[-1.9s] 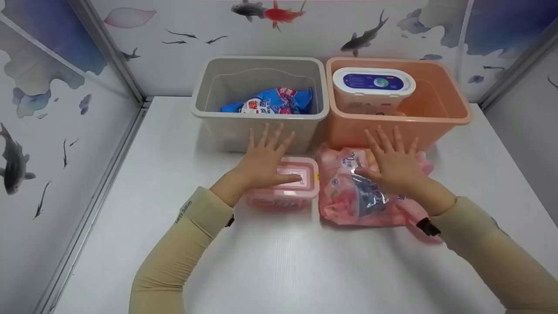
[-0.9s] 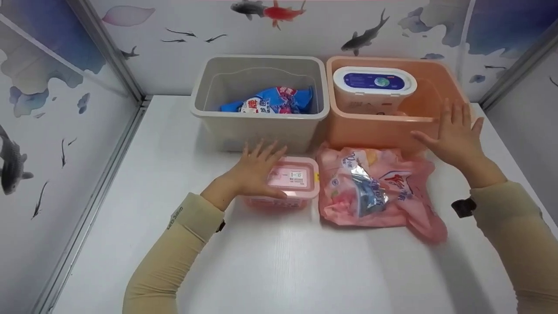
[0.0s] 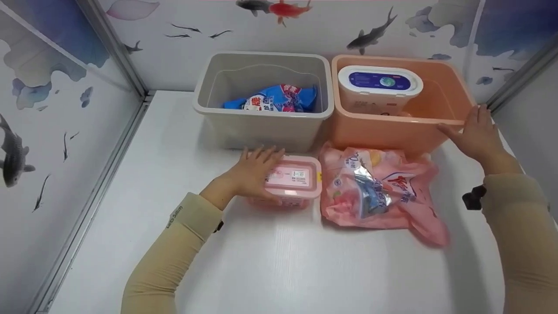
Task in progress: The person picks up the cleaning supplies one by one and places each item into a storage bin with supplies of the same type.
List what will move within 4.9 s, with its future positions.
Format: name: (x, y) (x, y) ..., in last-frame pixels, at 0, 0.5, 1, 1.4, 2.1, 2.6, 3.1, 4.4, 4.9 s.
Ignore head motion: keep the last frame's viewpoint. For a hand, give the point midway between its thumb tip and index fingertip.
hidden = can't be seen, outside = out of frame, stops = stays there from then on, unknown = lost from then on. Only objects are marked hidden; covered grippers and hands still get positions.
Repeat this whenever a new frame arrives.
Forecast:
pink lidded plastic box: (284, 181) (285, 180) (285, 179) (289, 177) (298, 163) (314, 149) (326, 132) (378, 81) (394, 70)
left hand: (288, 176) (288, 176) (288, 176) (292, 175) (301, 160) (317, 145) (330, 127) (379, 74) (394, 65)

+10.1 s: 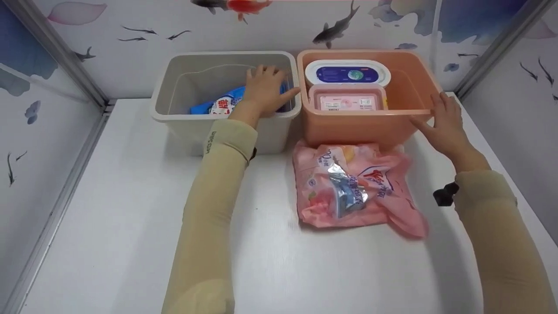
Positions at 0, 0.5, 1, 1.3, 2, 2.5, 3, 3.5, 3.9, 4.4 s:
left hand: (299, 84) (257, 92) (218, 96) (197, 99) (190, 109) stops
right hand: (424, 106) (418, 110) (408, 117) (400, 122) (360, 145) (337, 171) (330, 176) (330, 181) (332, 177) (334, 168)

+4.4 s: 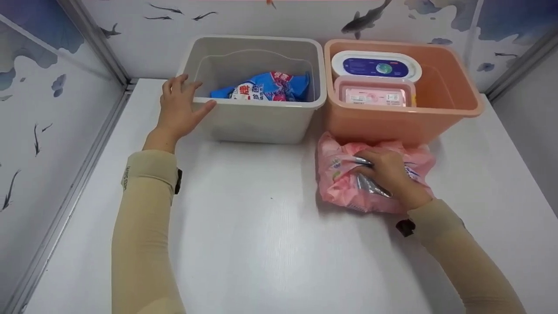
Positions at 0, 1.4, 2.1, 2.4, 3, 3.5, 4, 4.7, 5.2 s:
pink detergent refill pouch: (375, 176) (375, 176) (375, 179) (378, 175) (388, 168) (391, 163) (391, 142) (376, 104) (354, 79)
right hand: (354, 163) (358, 160) (357, 162) (361, 158) (371, 148) (377, 138) (383, 117) (373, 78) (343, 51)

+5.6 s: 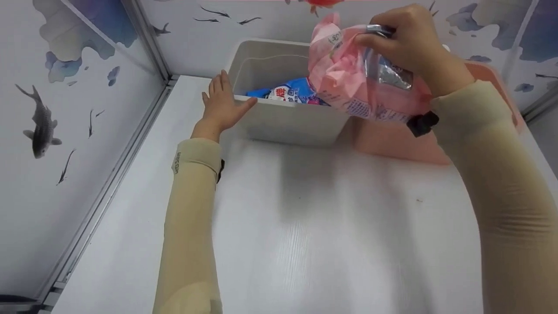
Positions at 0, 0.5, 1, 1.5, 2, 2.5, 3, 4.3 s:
pink detergent refill pouch: (373, 72) (347, 62) (320, 59) (309, 65) (297, 71) (290, 85) (286, 85) (284, 84)
right hand: (361, 40) (335, 29) (305, 28) (285, 38) (271, 47) (272, 66) (281, 74) unknown

